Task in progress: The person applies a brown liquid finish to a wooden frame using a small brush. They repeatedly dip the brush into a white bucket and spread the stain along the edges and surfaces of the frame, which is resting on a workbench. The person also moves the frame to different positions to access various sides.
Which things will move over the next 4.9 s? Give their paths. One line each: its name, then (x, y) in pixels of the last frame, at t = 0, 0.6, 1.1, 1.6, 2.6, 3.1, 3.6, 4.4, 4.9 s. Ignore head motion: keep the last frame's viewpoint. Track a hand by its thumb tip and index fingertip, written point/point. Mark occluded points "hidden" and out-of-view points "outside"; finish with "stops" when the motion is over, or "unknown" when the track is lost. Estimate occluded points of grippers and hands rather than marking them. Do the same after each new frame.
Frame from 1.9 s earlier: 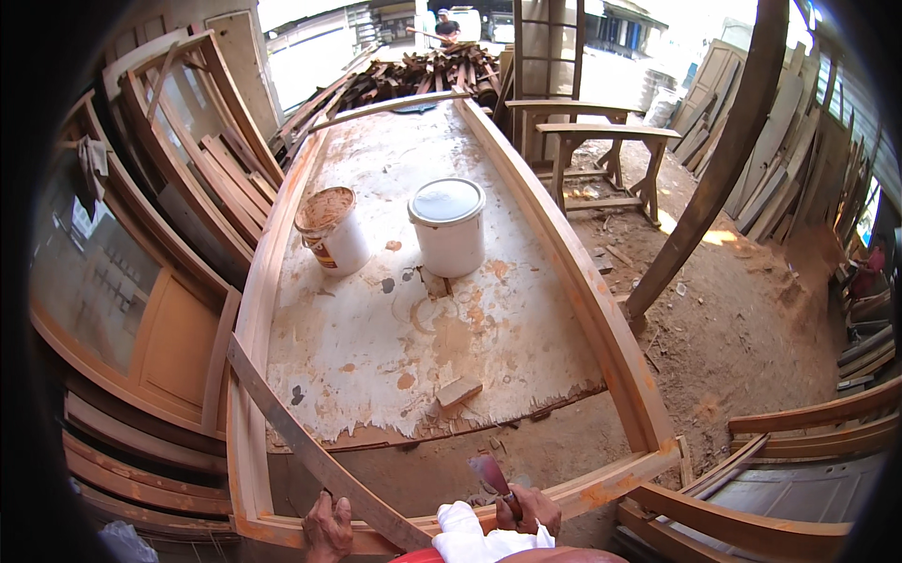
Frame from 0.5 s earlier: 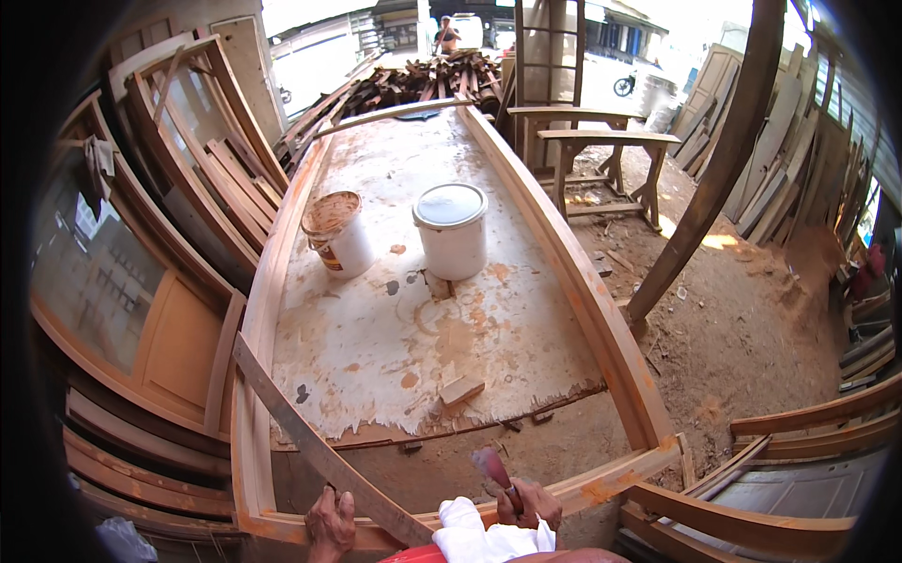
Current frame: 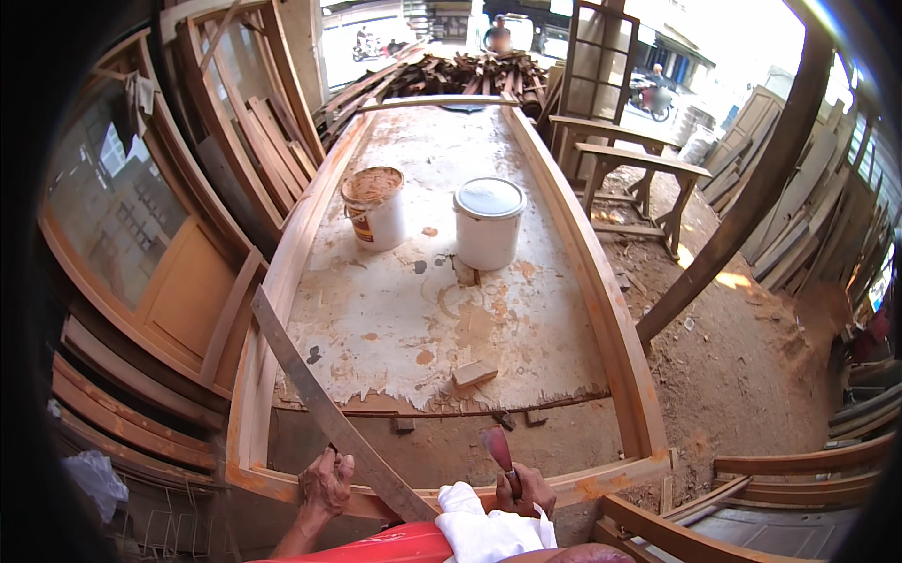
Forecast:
metal putty knife with dark handle: (505, 460) (522, 453) (520, 447) stops
right hand: (501, 477)/(512, 465) (517, 474)/(528, 459) (516, 465)/(526, 454) stops

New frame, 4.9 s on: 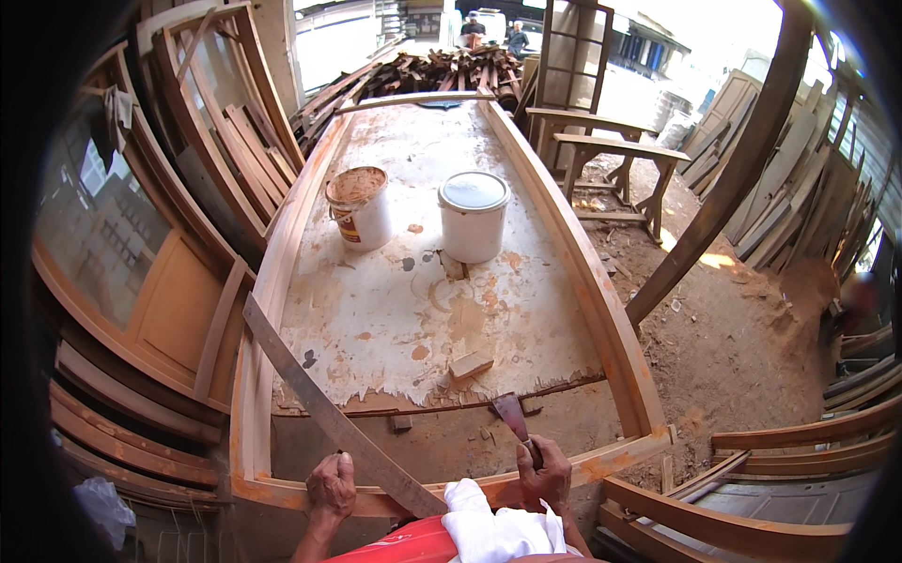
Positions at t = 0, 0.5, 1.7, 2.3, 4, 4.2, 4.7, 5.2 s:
metal putty knife with dark handle: (520, 428) (552, 421) (688, 423) (657, 406) (655, 436) (653, 438) (650, 444) (645, 434)
left hand: (345, 455)/(344, 468) (350, 455)/(342, 470) (561, 443)/(540, 419) (550, 434)/(528, 420) (546, 427)/(530, 413) (545, 427)/(529, 413) (538, 429)/(526, 413) (534, 427)/(524, 413)
right hand: (522, 448)/(530, 436) (544, 443)/(545, 432) (684, 440)/(680, 431) (680, 419)/(670, 408) (669, 446)/(661, 435) (667, 450)/(659, 438) (665, 455)/(656, 443) (658, 438)/(659, 434)

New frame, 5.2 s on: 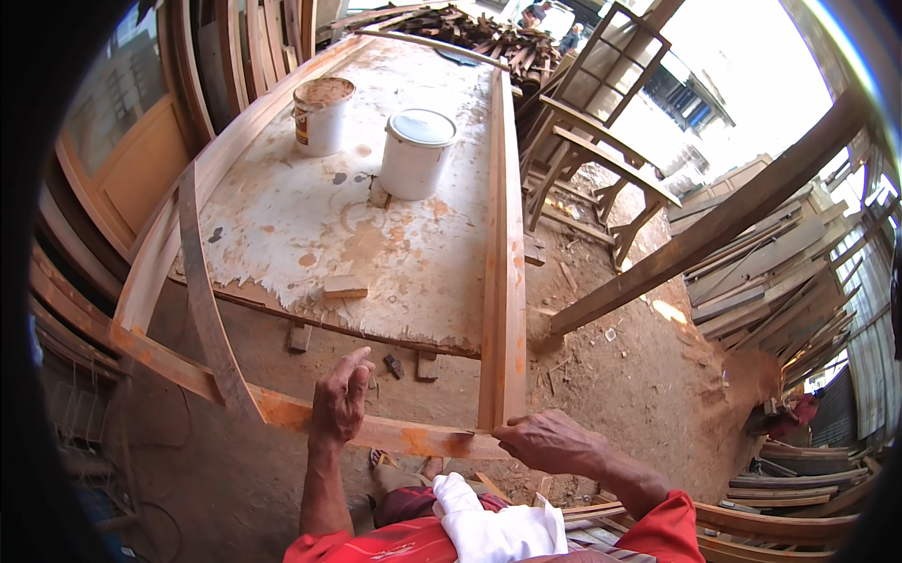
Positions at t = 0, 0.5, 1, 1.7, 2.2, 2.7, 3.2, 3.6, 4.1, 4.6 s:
metal putty knife with dark handle: (493, 432) (501, 428) (500, 396) (510, 378) (523, 377) (537, 386) (541, 392) (541, 389) stops
white plastic bucket of brown finish: (416, 162) (416, 162) (416, 162) (416, 162) (416, 162) (413, 166) (430, 185) (461, 242) stops
round white bucket lid: (421, 125) (421, 125) (421, 125) (421, 125) (421, 125) (422, 132) (439, 154) (472, 218) (477, 220) (484, 210)
left hand: (365, 366)/(367, 350) (361, 365)/(364, 350) (360, 364)/(364, 350) (352, 359)/(359, 351) (383, 162)/(377, 157) (400, 116)/(396, 119) (412, 132)/(416, 143) (451, 181)/(459, 191) (465, 263)/(475, 213) (475, 248)/(468, 227)
right hand: (507, 443)/(511, 440) (521, 425)/(523, 424) (514, 406)/(521, 400) (518, 400)/(521, 390) (513, 397)/(514, 394) (525, 405)/(520, 408) (526, 408)/(520, 416) (528, 405)/(520, 412) (527, 405)/(522, 408) (529, 400)/(524, 398)

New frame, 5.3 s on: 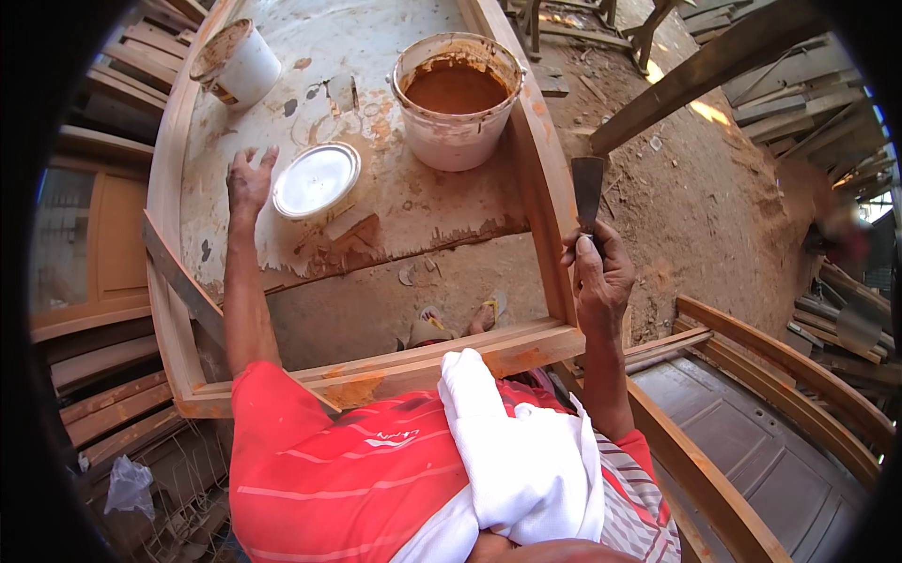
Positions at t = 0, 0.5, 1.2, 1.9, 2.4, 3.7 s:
metal putty knife with dark handle: (586, 205) (485, 176) (448, 79) hidden hidden (474, 57)
left hand: (268, 148)/(250, 152) (485, 209)/(507, 195) (441, 80)/(431, 84) (451, 85)/(440, 88) (448, 80)/(445, 82) (453, 54)/(458, 56)
right hand: (586, 241)/(581, 220) (495, 233)/(493, 202) (588, 289)/(604, 265) (579, 289)/(595, 269) stops

